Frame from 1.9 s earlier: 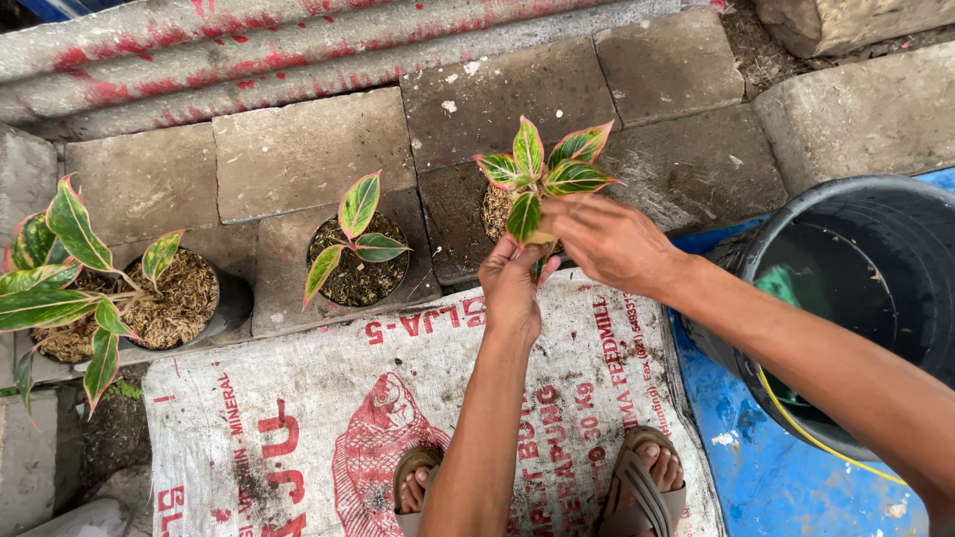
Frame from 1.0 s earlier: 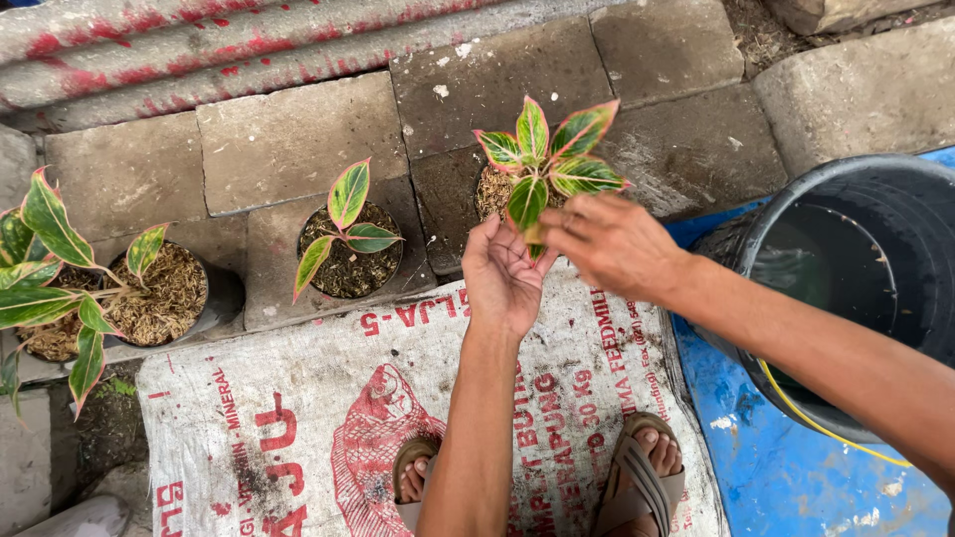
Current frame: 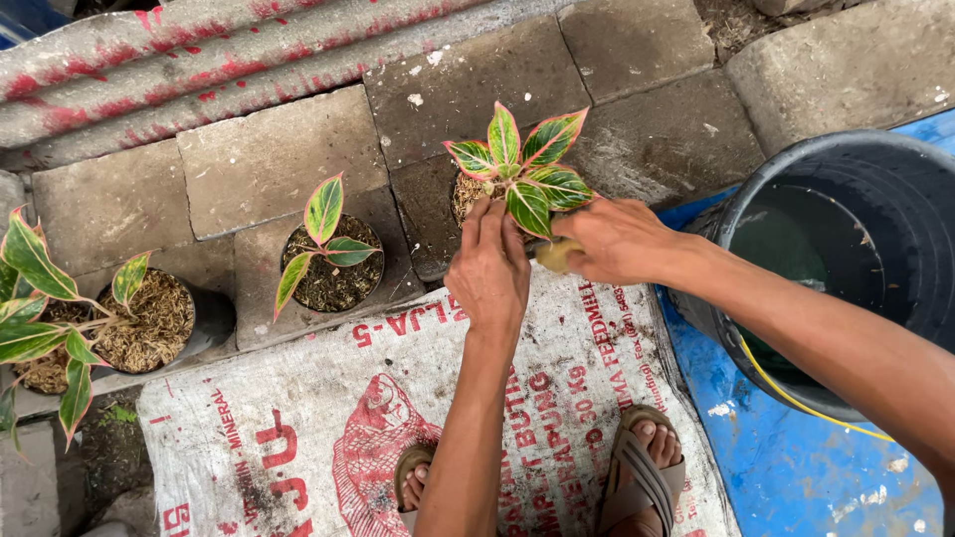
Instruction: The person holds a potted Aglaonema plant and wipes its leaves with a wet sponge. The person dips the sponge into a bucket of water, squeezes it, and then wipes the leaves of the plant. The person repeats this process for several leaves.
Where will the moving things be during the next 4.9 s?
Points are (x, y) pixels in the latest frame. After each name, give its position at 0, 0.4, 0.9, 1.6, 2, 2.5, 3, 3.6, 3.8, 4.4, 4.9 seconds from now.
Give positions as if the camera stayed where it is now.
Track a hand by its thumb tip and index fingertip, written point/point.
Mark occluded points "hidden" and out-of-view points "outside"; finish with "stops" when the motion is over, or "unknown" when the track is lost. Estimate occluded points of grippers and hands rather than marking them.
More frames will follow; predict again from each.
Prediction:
yellow sponge: (557, 255) (517, 192) (510, 217) (502, 250) (578, 270) (606, 208) (537, 201) (510, 194) (507, 203) (507, 215) (580, 213)
left hand: (506, 220)/(499, 204) (494, 221)/(501, 203) (493, 230)/(502, 208) (485, 229)/(499, 204) (505, 241)/(502, 200) (520, 212)/(513, 193) (515, 217)/(510, 201) (499, 224)/(507, 204) (455, 217)/(510, 198) (450, 214)/(505, 194) (525, 243)/(485, 196)
right hand: (572, 256)/(572, 242) (533, 208)/(523, 186) (540, 226)/(523, 210) (535, 263)/(518, 257) (593, 270)/(575, 263) (625, 214)/(598, 199) (559, 208)/(537, 187) (542, 224)/(512, 197) (547, 234)/(513, 210) (544, 255)/(518, 230) (609, 211)/(591, 197)

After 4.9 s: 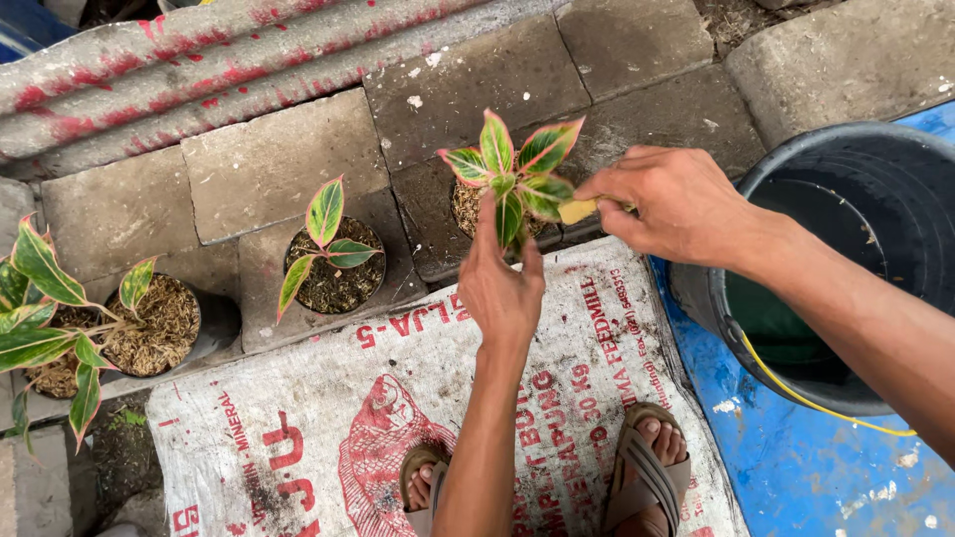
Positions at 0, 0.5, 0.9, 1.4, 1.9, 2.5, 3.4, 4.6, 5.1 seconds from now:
yellow sponge: (577, 210) (556, 218) (497, 209) (499, 198) (492, 228) (621, 149) hidden (581, 226) (509, 223)
left hand: (524, 241)/(483, 195) (504, 211)/(498, 195) (480, 220)/(486, 196) (483, 227)/(487, 204) (473, 226)/(489, 204) (498, 236)/(491, 201) (436, 234)/(454, 219) (513, 216)/(504, 195) (514, 248)/(510, 208)
right hand: (606, 208)/(588, 193) (578, 219)/(564, 200) (530, 235)/(507, 202) (525, 223)/(505, 200) (536, 258)/(505, 243) (635, 154)/(630, 136) (566, 227)/(553, 194) (594, 230)/(562, 206) (552, 240)/(515, 219)

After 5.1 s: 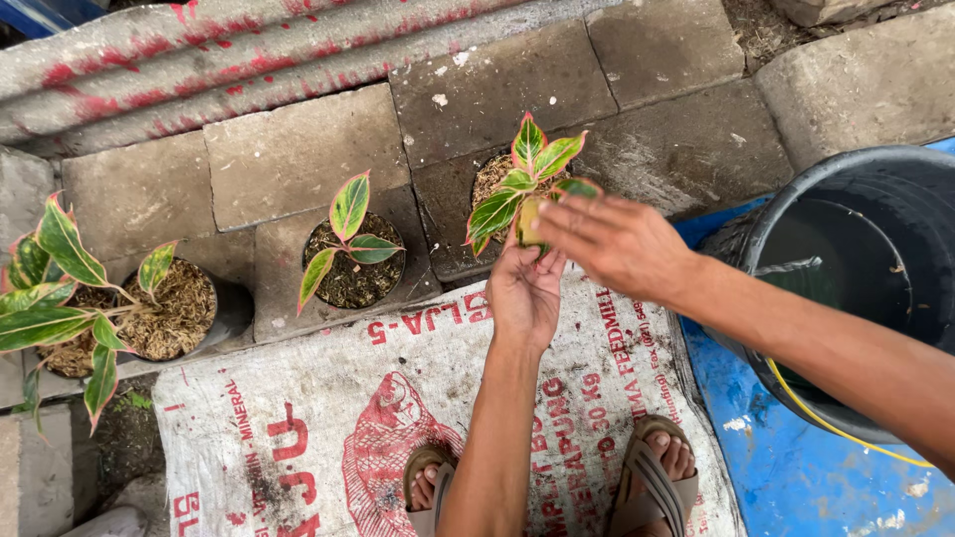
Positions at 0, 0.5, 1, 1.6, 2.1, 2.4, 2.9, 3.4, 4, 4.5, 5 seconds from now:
yellow sponge: (531, 221) (520, 227) (527, 217) (600, 272) (602, 256) (547, 199) (519, 199) (520, 254) (532, 209) (526, 225) (537, 277)
left hand: (533, 247)/(531, 206) (475, 225)/(529, 195) (464, 229)/(532, 191) (536, 242)/(510, 209) (556, 236)/(530, 195) (516, 223)/(511, 196) (501, 231)/(510, 213) (511, 230)/(508, 206) (507, 236)/(506, 217) (504, 234)/(509, 211) (505, 232)/(509, 203)
right hand: (573, 241)/(538, 217) (558, 257)/(527, 232) (555, 249)/(533, 232) (626, 271)/(608, 259) (620, 258)/(614, 236) (567, 217)/(556, 188) (555, 231)/(530, 190) (562, 255)/(530, 238) (552, 220)/(539, 200) (553, 253)/(534, 231) (564, 278)/(540, 270)

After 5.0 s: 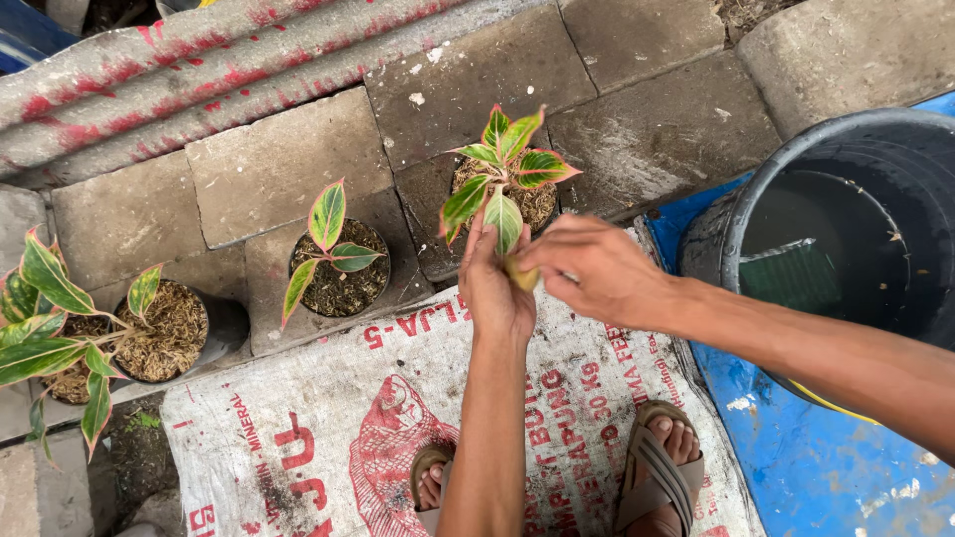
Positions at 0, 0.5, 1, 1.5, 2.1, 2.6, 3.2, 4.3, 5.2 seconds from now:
yellow sponge: (522, 273) (514, 243) (608, 253) (624, 146) (524, 261) (516, 268) (635, 127) (528, 230) (510, 245)
left hand: (490, 228)/(492, 198) (491, 232)/(499, 200) (498, 228)/(498, 199) (510, 235)/(498, 205) (505, 252)/(512, 224) (499, 248)/(508, 220) (518, 255)/(505, 227) (522, 241)/(507, 207) (456, 237)/(511, 197)
right hand: (550, 271)/(524, 265) (541, 268)/(524, 241) (619, 249)/(619, 244) (629, 146)/(639, 141) (568, 290)/(541, 254) (546, 299)/(523, 271) (644, 127)/(646, 112) (564, 237)/(533, 215) (552, 271)/(519, 247)

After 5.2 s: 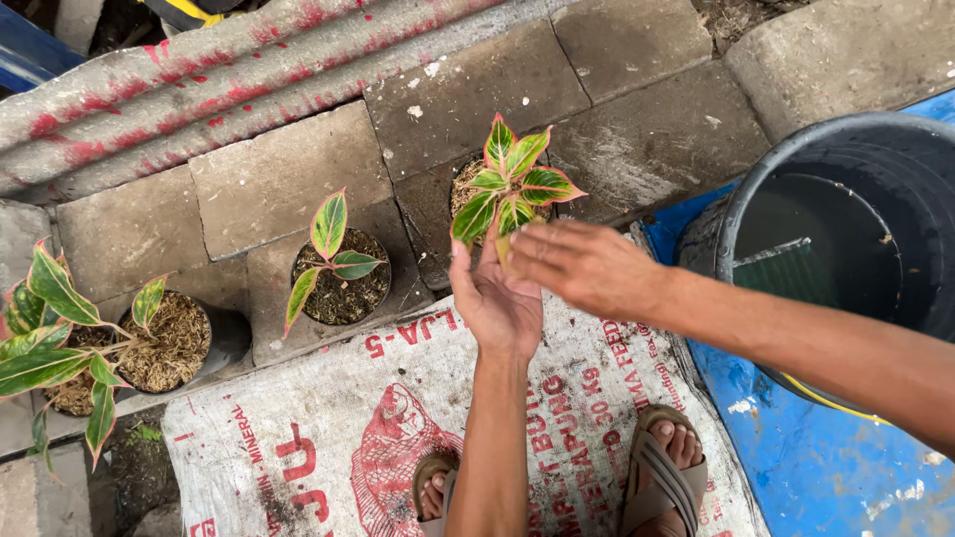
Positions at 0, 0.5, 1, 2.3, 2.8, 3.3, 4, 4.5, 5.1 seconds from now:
yellow sponge: (506, 251) (589, 261) (512, 239) (622, 198) (688, 107) (735, 130) (655, 233) (538, 237) (532, 198)
left hand: (453, 244)/(505, 203) (547, 241)/(507, 207) (494, 252)/(497, 226) (524, 251)/(498, 224) (531, 267)/(491, 263) (523, 245)/(479, 230) (463, 264)/(476, 258) (501, 233)/(500, 204) (430, 232)/(447, 221)
right hand: (547, 274)/(514, 252) (609, 263)/(599, 258) (540, 252)/(512, 233) (632, 200)/(622, 190) (701, 93)/(692, 75) (755, 117)/(738, 95) (663, 218)/(637, 208) (555, 239)/(537, 224) (545, 203)/(529, 176)

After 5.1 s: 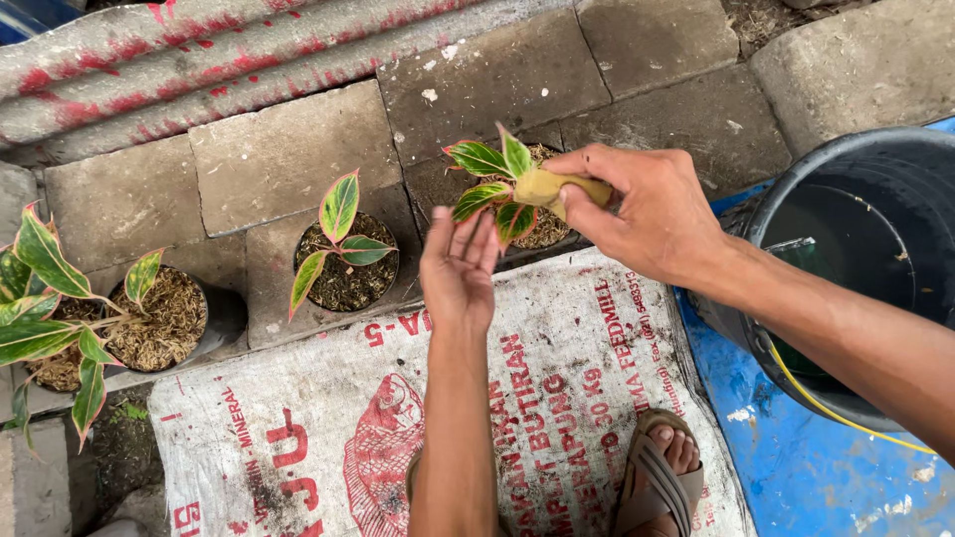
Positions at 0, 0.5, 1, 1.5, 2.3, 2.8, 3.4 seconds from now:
yellow sponge: (555, 189) (551, 190) (528, 211) (515, 228) (606, 278) (557, 223) (530, 226)
left hand: (439, 218)/(457, 208) (495, 219)/(502, 209) (526, 259)/(492, 214) (480, 252)/(495, 209) (555, 262)/(543, 211) (521, 243)/(513, 213) (507, 241)/(510, 214)
right hand: (568, 195)/(554, 166) (563, 201)/(547, 169) (557, 234)/(536, 204) (552, 248)/(530, 231) (631, 282)/(619, 272) (571, 243)/(567, 217) (561, 247)/(534, 219)

